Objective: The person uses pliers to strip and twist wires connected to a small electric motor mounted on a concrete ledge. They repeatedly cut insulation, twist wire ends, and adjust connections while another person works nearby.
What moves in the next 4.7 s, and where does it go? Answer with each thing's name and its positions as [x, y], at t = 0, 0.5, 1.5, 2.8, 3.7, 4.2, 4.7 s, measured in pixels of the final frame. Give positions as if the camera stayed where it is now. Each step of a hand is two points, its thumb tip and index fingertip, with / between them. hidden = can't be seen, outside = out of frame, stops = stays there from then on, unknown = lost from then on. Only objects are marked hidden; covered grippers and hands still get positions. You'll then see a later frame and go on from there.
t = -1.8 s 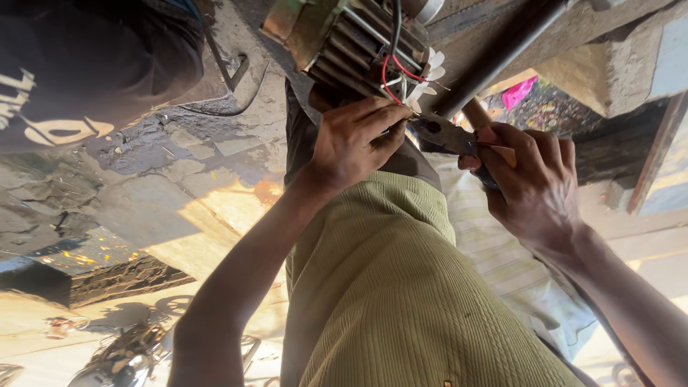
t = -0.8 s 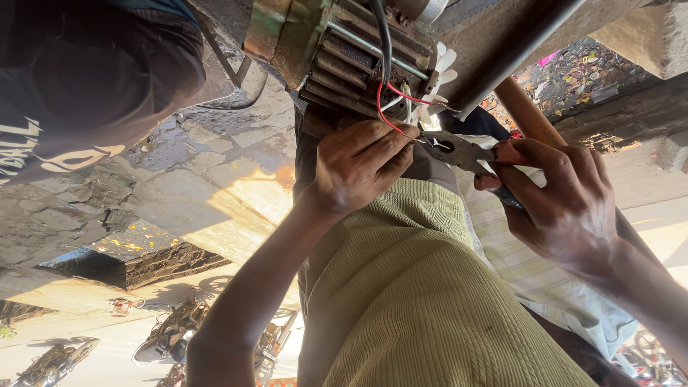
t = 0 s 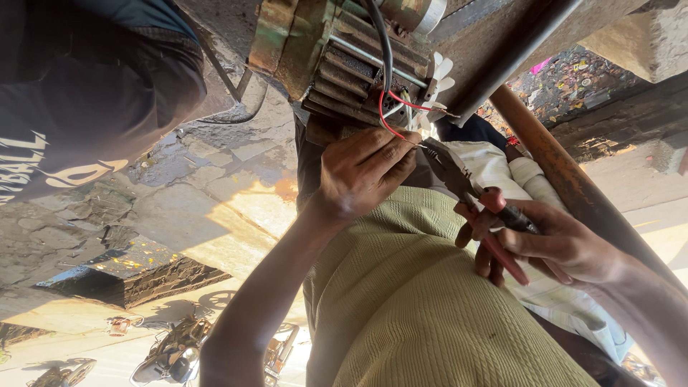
red-handled pliers: [475, 202] [451, 162] [430, 163] [482, 162] [488, 148] [498, 156] [496, 150]
white motor lead wire: [409, 114] [411, 108] [408, 102] [395, 103] [399, 95] [401, 100] [403, 100]
left hand: [414, 149]/[416, 133] [425, 140]/[421, 125] [425, 132]/[423, 117] [409, 135]/[408, 119] [412, 129]/[409, 112] [410, 134]/[410, 119] [415, 134]/[413, 122]
right hand: [504, 240]/[476, 238] [454, 200]/[439, 178] [401, 186]/[422, 178] [493, 159]/[499, 132] [498, 157]/[505, 119] [519, 192]/[505, 184] [506, 169]/[510, 133]

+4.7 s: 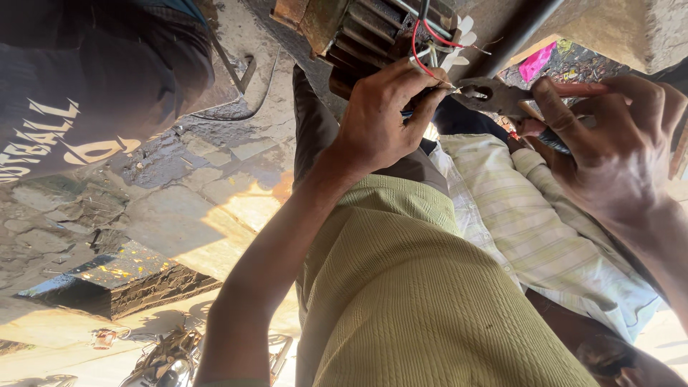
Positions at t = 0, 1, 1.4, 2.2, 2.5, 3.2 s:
red-handled pliers: [525, 108] [533, 88] outside [484, 111] stops
white motor lead wire: [434, 60] [432, 63] [425, 62] [406, 59] stops
left hand: [444, 95]/[443, 81] [440, 99]/[440, 84] [427, 91]/[419, 83] [382, 59]/[382, 67] [380, 79]/[392, 67] [374, 84]/[376, 84]
right hand: [528, 136]/[536, 95] [538, 135]/[532, 139] [496, 51]/[532, 5] [383, 88]/[397, 70] [385, 88]/[395, 73] [392, 84]/[399, 75]

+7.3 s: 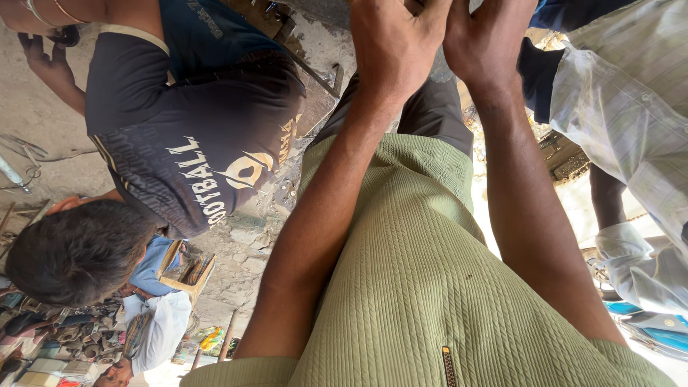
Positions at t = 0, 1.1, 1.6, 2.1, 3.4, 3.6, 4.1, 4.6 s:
left hand: outside/[426, 7] [406, 7]/[410, 23] unknown

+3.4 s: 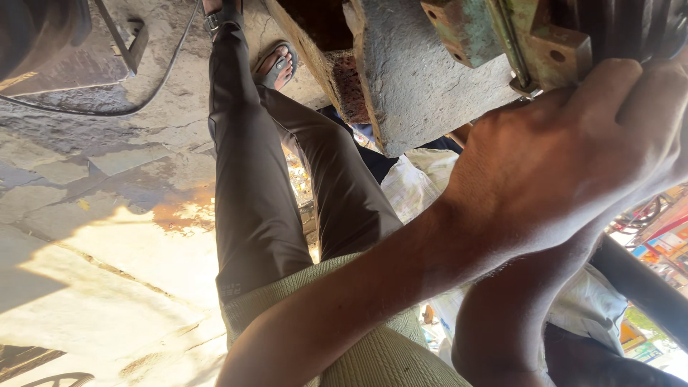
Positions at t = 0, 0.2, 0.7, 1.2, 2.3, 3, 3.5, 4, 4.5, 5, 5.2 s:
white motor lead wire: hidden hidden hidden hidden hidden hidden [593, 55] [579, 55] [580, 48] [559, 56] [568, 50]
left hand: [687, 136]/[628, 113] [661, 119]/[628, 104] [666, 143]/[625, 104] [641, 141]/[618, 127] [592, 101]/[611, 38] [552, 113]/[588, 35] [572, 89]/[587, 58] [566, 85]/[590, 62] [539, 82]/[588, 51] [557, 82]/[572, 60] [564, 81]/[574, 57]
right hand: [569, 134]/[563, 127] [563, 137]/[557, 130] [559, 169]/[554, 161] [535, 193]/[528, 184] [547, 143]/[535, 135] [602, 60]/[589, 56] [614, 74]/[620, 65] [581, 75]/[593, 67] [593, 73]/[616, 55] [576, 74]/[595, 59] [562, 37]/[593, 14]

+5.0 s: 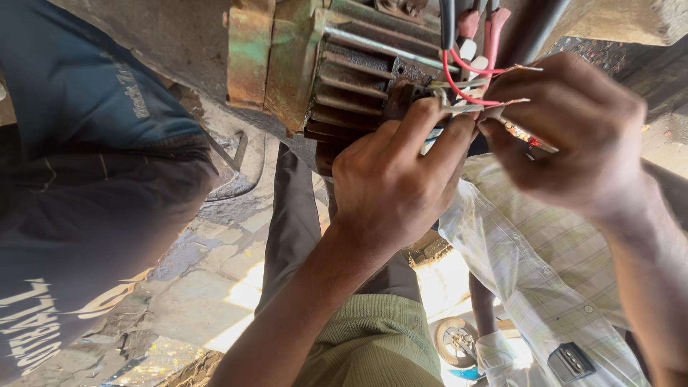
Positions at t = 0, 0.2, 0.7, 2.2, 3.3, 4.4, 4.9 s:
red-handled pliers: [486, 19] [486, 19] [497, 20] [519, 209] [504, 74] [479, 69] [479, 69]
white motor lead wire: [460, 109] [457, 107] [439, 108] [433, 114] [424, 110] [415, 136] [427, 123]
left hand: [459, 136]/[457, 118] [469, 131]/[462, 113] [456, 138]/[459, 112] [451, 140]/[456, 123] [449, 140]/[444, 122] [418, 164]/[412, 157] [408, 150]/[405, 133]
right hand: [505, 106]/[507, 95] [502, 63]/[515, 37] [480, 67]/[499, 38] [496, 245]/[510, 240] [482, 103]/[494, 102] [434, 148]/[442, 130] [424, 141]/[439, 120]

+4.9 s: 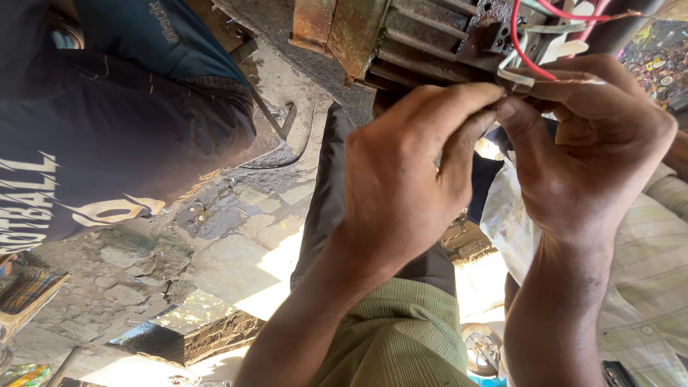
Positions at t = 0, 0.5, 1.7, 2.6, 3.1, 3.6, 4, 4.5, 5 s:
white motor lead wire: [514, 76] [519, 78] [516, 76] hidden hidden hidden hidden [525, 59] [502, 45]
left hand: [485, 106]/[485, 85] [457, 93]/[443, 103] [482, 111]/[480, 92] [479, 104]/[484, 81] [517, 89]/[502, 89] [570, 61]/[548, 65] [561, 52]/[533, 58] [492, 65]/[473, 81] [491, 66]/[471, 71]
right hand: [505, 100]/[527, 77] [520, 90]/[525, 78] [513, 94]/[516, 87] [534, 91]/[525, 85] [557, 101]/[535, 98] [570, 91]/[567, 90] [553, 78]/[556, 81] [529, 48]/[543, 58] outside

